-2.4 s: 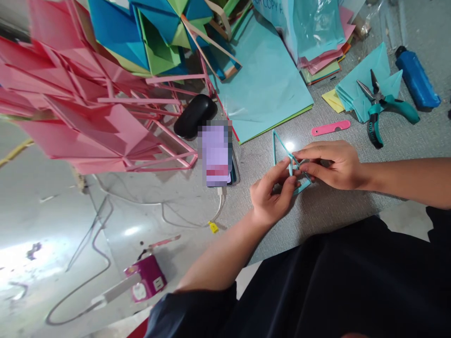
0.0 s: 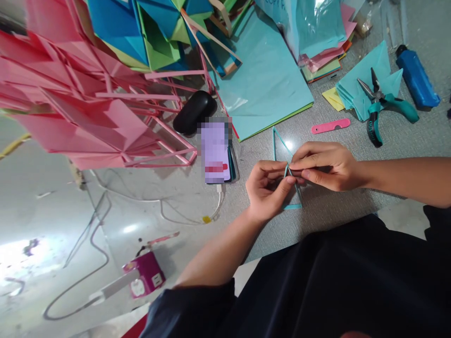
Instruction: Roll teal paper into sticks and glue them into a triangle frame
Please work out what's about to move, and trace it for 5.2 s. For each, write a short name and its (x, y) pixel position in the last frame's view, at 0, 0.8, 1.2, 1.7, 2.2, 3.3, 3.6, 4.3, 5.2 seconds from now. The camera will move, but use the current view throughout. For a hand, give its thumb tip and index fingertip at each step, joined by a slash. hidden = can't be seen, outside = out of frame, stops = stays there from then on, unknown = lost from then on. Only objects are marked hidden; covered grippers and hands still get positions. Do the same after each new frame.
teal paper stick bent into a triangle: (291, 189) (292, 194) (293, 193) (293, 191) (290, 192) (291, 194) (291, 195) (293, 198) (288, 197)
left hand: (295, 179)/(286, 172) (302, 183)/(290, 178) (310, 186)/(296, 180) (306, 181)/(293, 177) (303, 176)/(287, 175) (304, 180)/(289, 176) (306, 180)/(291, 176) (309, 184)/(295, 181) (295, 181)/(285, 178)
right hand: (301, 174)/(288, 176) (299, 175)/(293, 171) (296, 173)/(300, 176) (299, 157)/(305, 164) (301, 153)/(311, 164) (296, 167)/(300, 173) (297, 168)/(302, 174) (306, 161)/(315, 166) (295, 179)/(297, 175)

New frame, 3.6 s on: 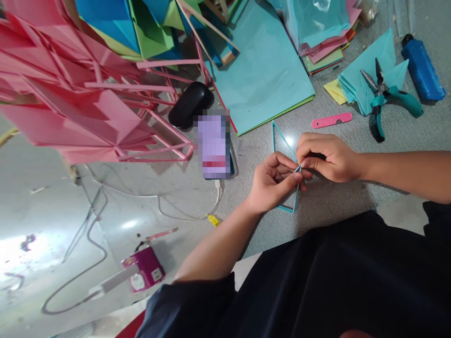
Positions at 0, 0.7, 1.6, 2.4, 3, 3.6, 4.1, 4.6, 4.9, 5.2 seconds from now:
left hand: (306, 176)/(291, 171) (309, 180)/(295, 177) (295, 176)/(285, 174) (299, 173)/(288, 173) (297, 172)/(284, 171) (298, 172)/(285, 171) (304, 176)/(291, 173) stops
right hand: (298, 163)/(302, 169) (306, 157)/(316, 161) (295, 174)/(297, 170) (297, 164)/(305, 168) (301, 150)/(312, 162) (294, 158)/(301, 160) (299, 170)/(301, 168) (298, 170)/(304, 172) stops

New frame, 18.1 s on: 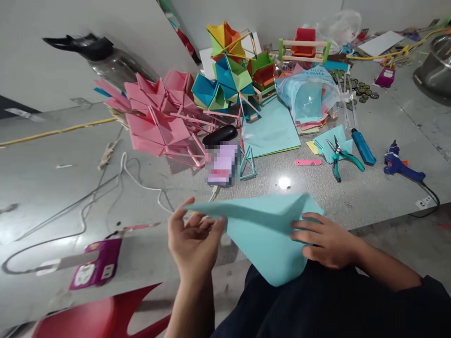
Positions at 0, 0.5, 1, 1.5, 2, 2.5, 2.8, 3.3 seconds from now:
teal paper sheet: (266, 230) (281, 231) (289, 257) (287, 209) (282, 205) (301, 195) stops
left hand: (226, 218)/(196, 201) (224, 249)/(233, 247) (232, 273)/(243, 263) (228, 221)/(229, 230) (226, 157)/(222, 168) (258, 160)/(249, 157) (263, 168)/(262, 166) (271, 184)/(263, 162)
right hand: (307, 249)/(304, 254) (334, 228)/(328, 235) (334, 241)/(328, 248) (344, 224)/(339, 216) (337, 201)/(313, 182) (264, 161)/(280, 167) (273, 168)/(275, 170) (271, 162)/(274, 166)

